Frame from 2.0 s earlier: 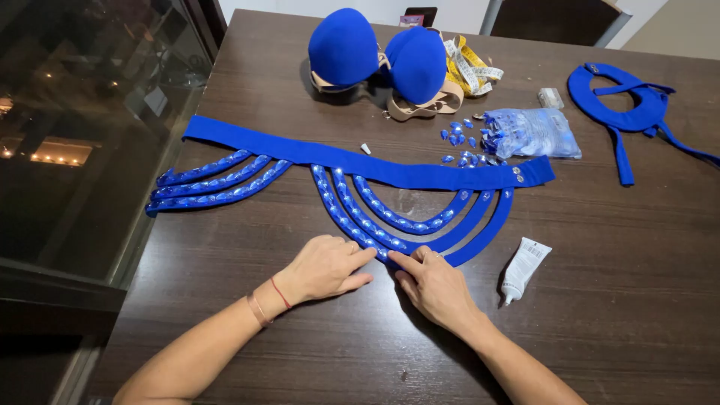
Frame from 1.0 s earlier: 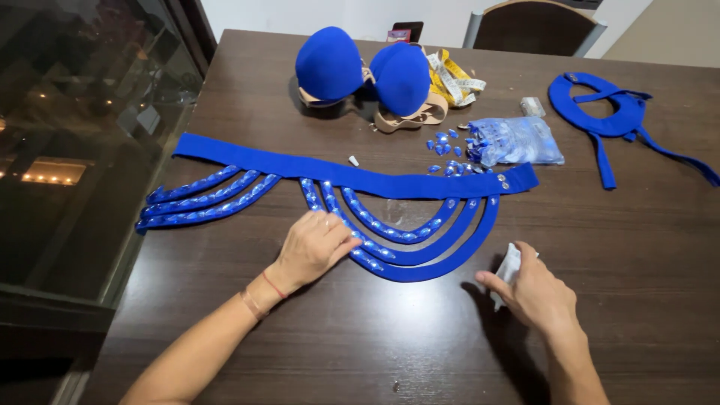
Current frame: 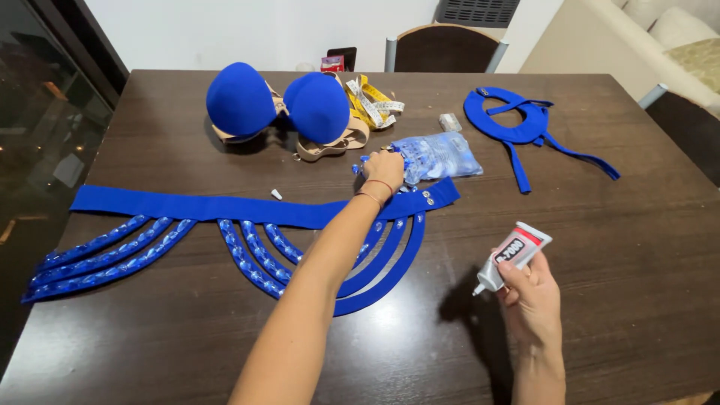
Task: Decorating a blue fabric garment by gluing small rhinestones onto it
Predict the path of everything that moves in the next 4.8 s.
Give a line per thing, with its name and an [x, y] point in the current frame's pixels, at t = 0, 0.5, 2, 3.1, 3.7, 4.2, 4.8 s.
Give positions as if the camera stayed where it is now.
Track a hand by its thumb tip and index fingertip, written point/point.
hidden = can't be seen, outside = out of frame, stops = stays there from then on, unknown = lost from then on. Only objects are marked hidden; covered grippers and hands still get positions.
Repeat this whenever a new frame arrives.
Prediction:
B-7000 glue tube: [512, 254] [504, 262] [420, 295] [409, 310] [407, 316] [405, 321] [401, 321]
left hand: [391, 166]/[396, 165] [386, 165]/[396, 169] [353, 282]/[346, 252] [356, 286]/[349, 256] [355, 286]/[350, 255] [355, 285]/[349, 257] [355, 285]/[352, 263]
right hand: [502, 265]/[513, 236] [487, 264]/[487, 257] [393, 274]/[401, 265] [388, 274]/[387, 270] [392, 276]/[391, 271] stops

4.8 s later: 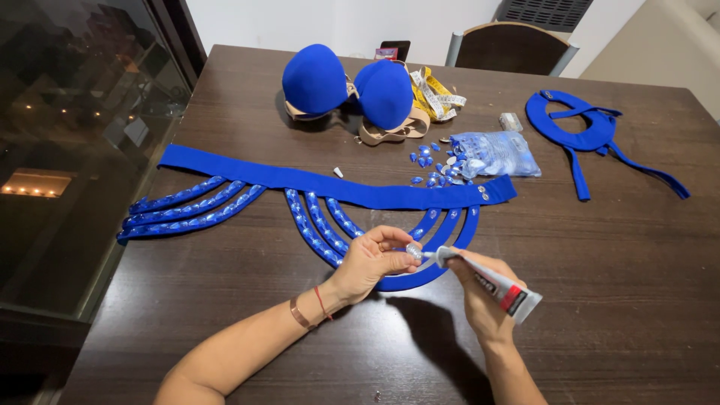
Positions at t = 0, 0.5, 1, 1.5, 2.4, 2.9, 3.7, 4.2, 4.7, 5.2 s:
B-7000 glue tube: [493, 283] [473, 269] [486, 289] stops
blue teardrop rhinestone: [413, 252] [406, 244] [415, 256] [417, 254] [409, 251] [380, 280] stops
left hand: [412, 262]/[410, 242] [405, 249]/[404, 233] [413, 259]/[414, 248] [413, 257]/[417, 250] [402, 257]/[402, 245] [354, 272]/[360, 268] [369, 288]/[367, 269] [367, 287]/[366, 275] [370, 286]/[372, 277] [371, 283]/[372, 280]
right hand: [453, 260]/[453, 254] [464, 285]/[476, 239] [452, 275]/[451, 264] [432, 272]/[422, 270] [412, 253]/[414, 253] [386, 284]/[387, 278] [381, 284]/[384, 277] [380, 287]/[382, 278] [384, 289]/[385, 274] [380, 283]/[384, 279]

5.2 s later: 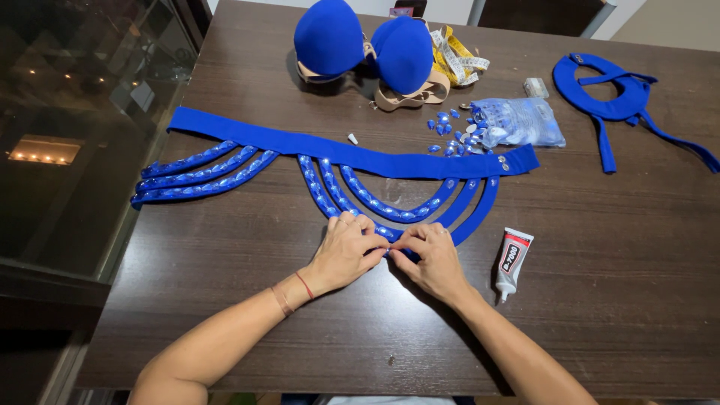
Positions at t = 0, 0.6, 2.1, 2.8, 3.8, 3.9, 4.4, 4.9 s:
left hand: [382, 251]/[384, 248] [361, 250]/[374, 228] [367, 249]/[370, 243] [371, 249]/[372, 237] [366, 273]/[371, 216] [363, 264]/[367, 211] [344, 233]/[345, 181] [345, 217]/[342, 167]
right hand: [392, 252]/[396, 248] [397, 253]/[397, 246] [387, 253]/[389, 246] [389, 253]/[390, 247] [362, 291]/[366, 232] [363, 291]/[368, 232] [356, 281]/[362, 220] [349, 258]/[361, 202]

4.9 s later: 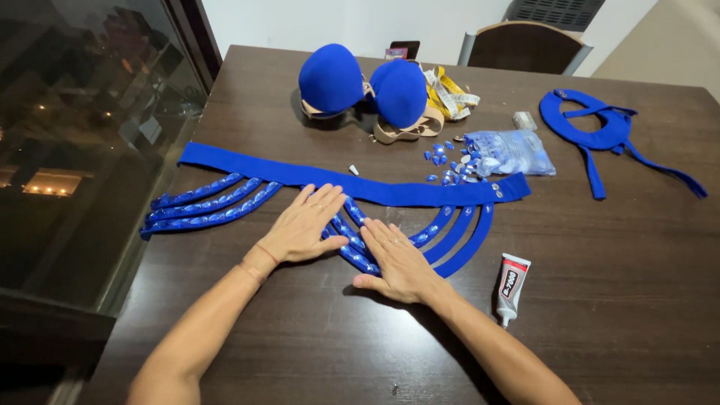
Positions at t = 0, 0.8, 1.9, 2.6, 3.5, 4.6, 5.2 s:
B-7000 glue tube: [511, 287] [511, 287] [511, 287] [511, 287] [511, 287] [540, 240] [488, 299]
blue teardrop rhinestone: hidden hidden hidden hidden [411, 284] [407, 263] [420, 281]
blue teardrop rhinestone: hidden hidden hidden hidden [421, 291] [430, 321] [430, 321]
left hand: [347, 245]/[344, 197] [378, 275]/[386, 227] [304, 187]/[304, 176] [403, 271]/[411, 256] [409, 291]/[411, 269] [408, 270]/[396, 241] [415, 292]/[407, 259]
right hand: [352, 286]/[363, 231] [377, 276]/[401, 223] [458, 173]/[460, 167] [412, 271]/[406, 265] [415, 296]/[426, 287] [530, 258]/[528, 233] [449, 288]/[454, 274]

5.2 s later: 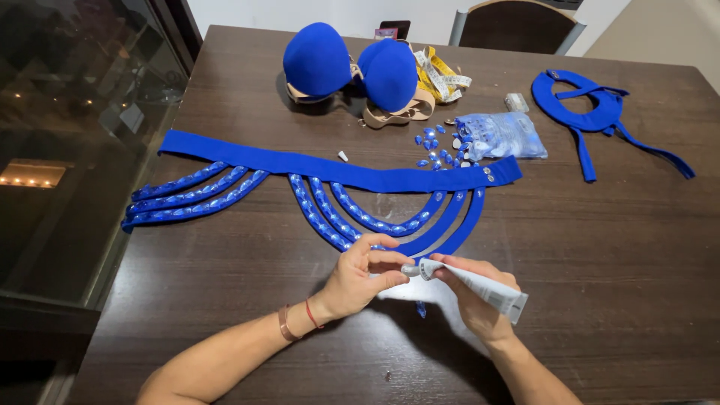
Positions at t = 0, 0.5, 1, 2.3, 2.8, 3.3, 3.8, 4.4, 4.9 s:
B-7000 glue tube: [477, 288] [473, 292] [475, 299] [478, 295] [482, 249] [514, 265] stops
blue teardrop rhinestone: [409, 270] [410, 271] [409, 272] [406, 271] [404, 267] [402, 264] [404, 271] [403, 248] [399, 265]
left hand: [405, 280]/[396, 248] [405, 283]/[397, 250] [404, 282]/[395, 250] [404, 283]/[392, 251] [405, 276]/[393, 253] [399, 260]/[384, 238] [403, 273]/[396, 267] [397, 252]/[399, 241] [380, 242]/[376, 223]
right hand: [439, 276]/[444, 263] [438, 274]/[444, 265] [440, 280]/[443, 272] [443, 273]/[449, 265] [454, 251]/[464, 239] [503, 272]/[546, 232] [421, 285]/[407, 277] [412, 252]/[409, 246] [405, 268]/[408, 255]

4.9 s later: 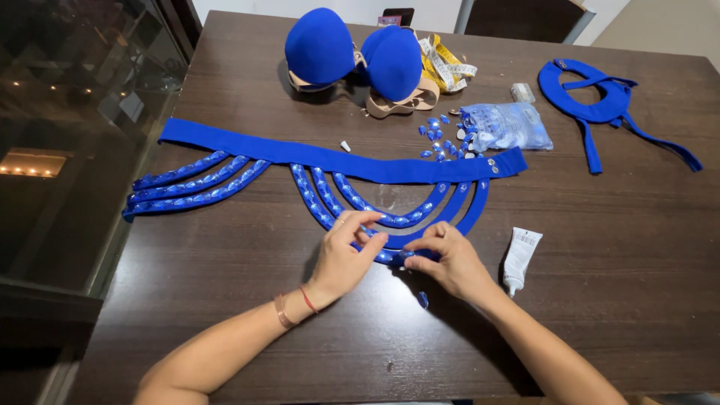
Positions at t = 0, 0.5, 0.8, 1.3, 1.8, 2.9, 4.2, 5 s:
blue teardrop rhinestone: [423, 299] [423, 299] [423, 299] [423, 299] [423, 299] [423, 299] [416, 320] [421, 300]
left hand: [383, 234]/[380, 215] [381, 242]/[381, 238] [382, 258]/[381, 250] [383, 262]/[382, 251] [384, 261]/[382, 251] [364, 262]/[374, 242] [413, 324]/[420, 320] [421, 309]/[432, 293]
right hand: [408, 261]/[411, 247] [401, 268]/[403, 254] [401, 267]/[401, 253] [401, 261]/[401, 250] [400, 260]/[399, 255] [424, 253]/[418, 241] [447, 396]/[434, 382] [427, 303]/[444, 283]

